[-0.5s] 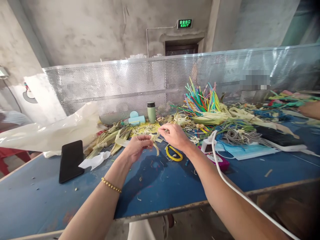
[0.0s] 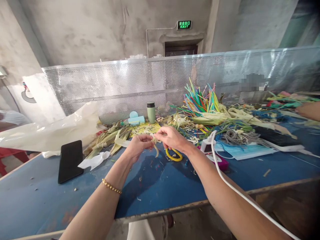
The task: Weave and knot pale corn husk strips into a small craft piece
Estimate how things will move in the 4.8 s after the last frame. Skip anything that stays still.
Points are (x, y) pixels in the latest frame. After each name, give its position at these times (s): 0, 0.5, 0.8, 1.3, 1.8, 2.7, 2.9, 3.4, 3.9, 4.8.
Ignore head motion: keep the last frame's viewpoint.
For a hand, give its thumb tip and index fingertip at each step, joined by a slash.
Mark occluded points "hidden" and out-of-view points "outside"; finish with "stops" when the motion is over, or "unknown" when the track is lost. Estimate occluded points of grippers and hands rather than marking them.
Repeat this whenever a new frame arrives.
pale corn husk strip craft piece: (154, 141) (155, 142) (155, 141) (155, 142) (149, 137) (148, 138) (147, 138) (156, 141) stops
left hand: (157, 144)/(155, 141) (157, 146)/(157, 147) (159, 145)/(158, 145) (159, 143)/(156, 147) (150, 134)/(147, 137) (151, 134)/(148, 134) (150, 133)/(147, 133) (160, 144)/(160, 144) (162, 144)/(161, 148) (156, 140)/(156, 138)
right hand: (155, 137)/(158, 140) (153, 137)/(156, 140) (154, 134)/(156, 138) (153, 136)/(154, 139) (159, 126)/(159, 130) (148, 141)/(153, 150) (148, 142)/(152, 150) (155, 136)/(158, 141) (155, 135)/(157, 138) (156, 134)/(159, 137)

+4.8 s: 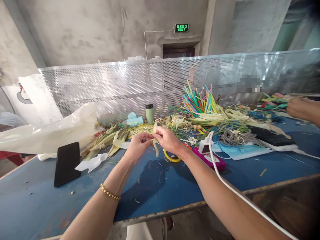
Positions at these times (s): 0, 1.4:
left hand: (154, 141)/(155, 138) (160, 141)/(157, 145)

